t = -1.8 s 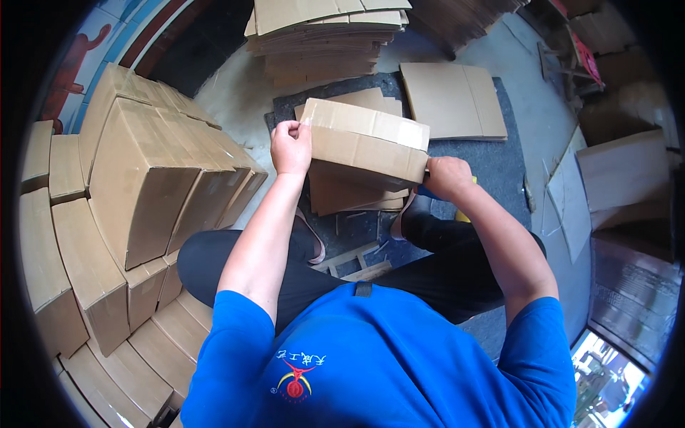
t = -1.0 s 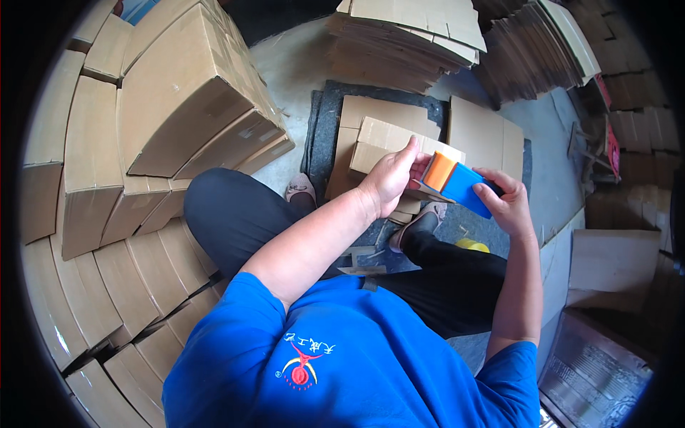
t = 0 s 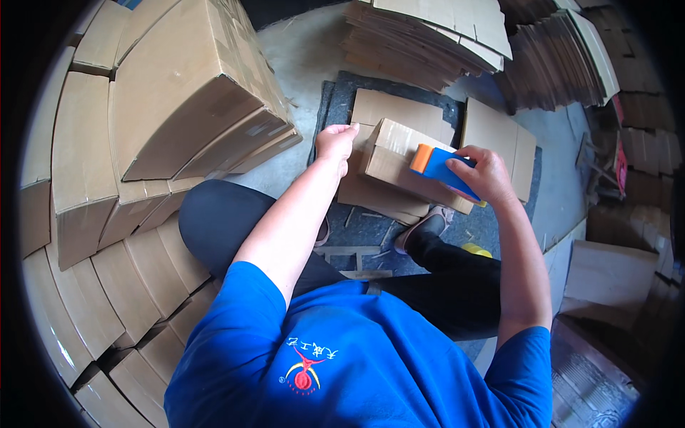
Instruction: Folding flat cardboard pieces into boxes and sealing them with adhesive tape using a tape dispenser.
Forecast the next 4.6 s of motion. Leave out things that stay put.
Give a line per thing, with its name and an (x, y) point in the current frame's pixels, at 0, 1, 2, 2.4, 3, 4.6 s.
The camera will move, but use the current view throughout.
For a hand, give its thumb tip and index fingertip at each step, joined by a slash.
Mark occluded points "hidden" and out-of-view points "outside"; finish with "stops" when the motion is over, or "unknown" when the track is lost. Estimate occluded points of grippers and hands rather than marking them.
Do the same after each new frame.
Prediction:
brown cardboard box: (412, 166) (430, 165) (446, 168) (445, 168) (444, 166) (437, 166)
blue and orange tape dispenser: (445, 170) (461, 176) (493, 196) (509, 204) (502, 202) (473, 199)
left hand: (358, 125)/(354, 129) (407, 145)/(397, 117) (471, 210)/(479, 159) (466, 205)/(478, 170) (466, 202)/(472, 174) (427, 188)/(427, 155)
right hand: (450, 161)/(457, 155) (469, 174)/(476, 169) (499, 195)/(502, 190) (516, 205)/(519, 199) (507, 203)/(514, 198) (467, 183)/(473, 198)

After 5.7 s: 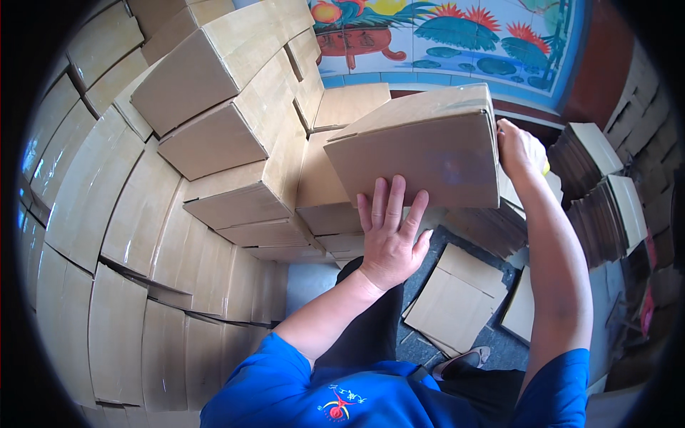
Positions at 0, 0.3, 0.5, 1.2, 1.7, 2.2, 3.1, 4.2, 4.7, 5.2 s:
brown cardboard box: (415, 150) (432, 160) (408, 151) (411, 152) (401, 155) (395, 151) (352, 91) stops
blue and orange tape dispenser: (541, 166) (509, 175) (488, 181) (474, 179) (459, 189) (450, 196) (430, 110) (502, 251) (520, 270) (560, 290)
left hand: (427, 234)/(428, 193) (408, 223)/(361, 185) (384, 198)/(346, 174) (439, 132)/(446, 125) (448, 111)/(430, 89) (362, 139)/(337, 120) (318, 87)/(304, 92) (352, 114)/(341, 80) (355, 87)/(338, 74) (458, 276)/(456, 266)
right hand: (504, 132)/(504, 125) (502, 152)/(500, 140) (492, 169)/(492, 153) (477, 159)/(479, 153) (465, 168)/(465, 163) (456, 172)/(461, 162) (439, 99)/(443, 92) (516, 243)/(513, 242) (534, 263)/(531, 261) (577, 294)/(576, 287)

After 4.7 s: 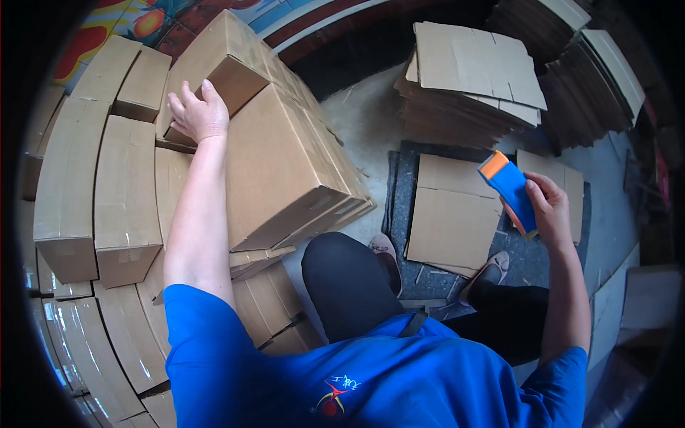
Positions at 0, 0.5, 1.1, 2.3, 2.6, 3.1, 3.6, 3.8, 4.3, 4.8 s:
blue and orange tape dispenser: (511, 190) (568, 217) (562, 230) (478, 251) (512, 235) (519, 238) (525, 240) (527, 242) (524, 238) (512, 230)
brown cardboard box: (455, 214) (455, 214) (442, 189) (452, 224) (469, 214) (472, 218) (469, 227) (469, 220) (467, 228) (461, 221)
left hand: (206, 80)/(184, 79) (442, 203)/(436, 188) (415, 216)/(400, 214) (452, 226)/(448, 219) (425, 230)/(426, 206) (458, 219)/(464, 202) (488, 186)/(505, 165) (474, 212)/(484, 193) (472, 254)/(446, 199) (471, 242)/(460, 208)
right hand: (527, 180)/(523, 174) (592, 224)/(589, 210) (560, 247)/(563, 234) (463, 231)/(474, 232) (508, 210)/(510, 211) (507, 206)/(505, 214) (499, 206)/(499, 215) (501, 206)/(502, 216) (494, 203)/(499, 207) (467, 204)/(490, 185)

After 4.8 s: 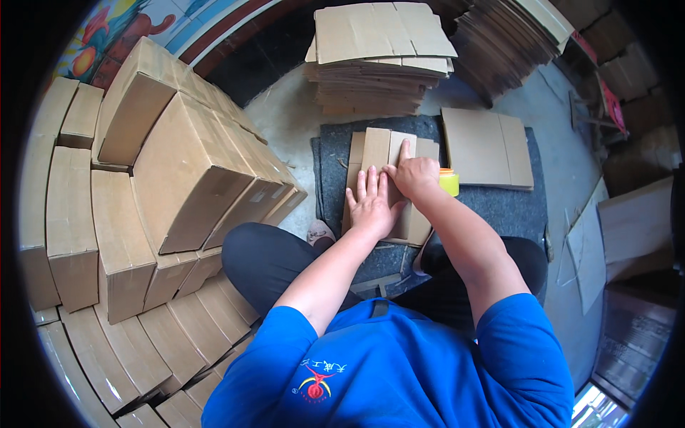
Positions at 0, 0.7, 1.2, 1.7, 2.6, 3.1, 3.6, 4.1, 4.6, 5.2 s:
blue and orange tape dispenser: (445, 181) (440, 247) (449, 241) (450, 244) (476, 159) (459, 157) (438, 154) (444, 159) stops
brown cardboard box: (385, 184) (385, 189) (390, 192) (388, 194) (390, 186) (395, 173) (394, 179) (394, 179) (393, 183) (390, 187)
left hand: (403, 204)/(382, 171) (398, 150)/(393, 126) (400, 154)/(391, 131) (403, 158)/(390, 132) (384, 184)/(389, 182) (402, 158)/(404, 166) (406, 137)/(413, 140) (360, 147)/(361, 150) (365, 168)/(363, 160) (404, 145)/(393, 147)
right hand: (388, 166)/(410, 142) (388, 247)/(402, 207) (411, 244)/(410, 208) (404, 249)/(406, 209) (476, 160)/(492, 135) (477, 155)/(476, 147) (454, 151)/(453, 142) (454, 155)/(455, 150) stops

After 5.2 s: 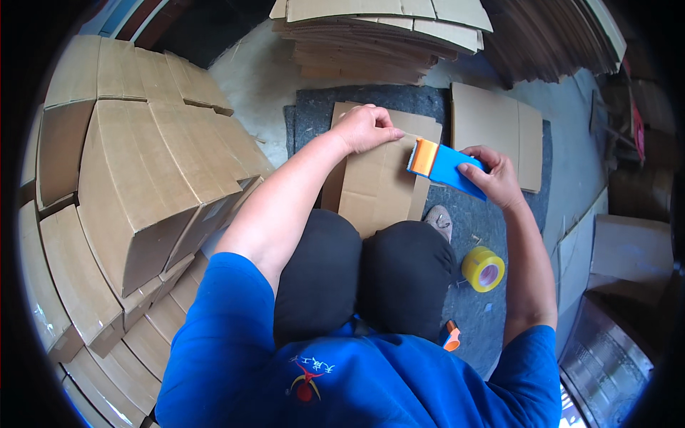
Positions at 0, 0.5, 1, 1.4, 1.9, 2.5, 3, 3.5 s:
blue and orange tape dispenser: (447, 168) (452, 171) (442, 179) (480, 169) (562, 228) (462, 272) (427, 259) (411, 247)
left hand: (402, 137)/(388, 134) (396, 126)/(384, 134) (340, 128)/(345, 134) (370, 116)/(369, 108) (379, 157)/(394, 147) (407, 233)/(433, 238) (333, 210)/(331, 206) (335, 198)/(335, 199)
right hand: (464, 168)/(465, 159) (458, 169)/(468, 162) (422, 176)/(430, 172) (502, 175)/(502, 165) (606, 251)/(597, 219) (498, 277)/(495, 258) (436, 259)/(442, 244) (419, 249)/(426, 234)

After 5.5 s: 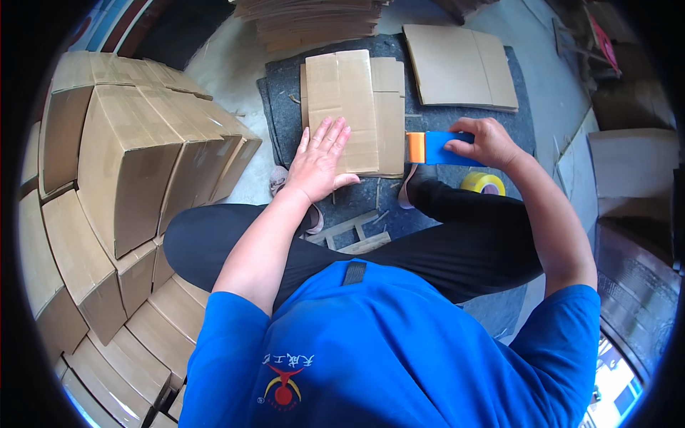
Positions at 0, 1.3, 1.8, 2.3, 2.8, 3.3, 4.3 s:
blue and orange tape dispenser: (442, 149) (430, 140) (414, 125) (414, 142) (374, 201) (447, 131) (400, 127)
brown cardboard box: hidden (338, 114) (333, 121) (344, 117) (342, 118) (358, 110) (340, 104)
right hand: (447, 146)/(454, 133) (393, 127)/(391, 99) (378, 113)/(372, 89) (413, 127)/(412, 127) (375, 195)/(379, 189) (447, 121)/(455, 117) (416, 116)/(416, 106)

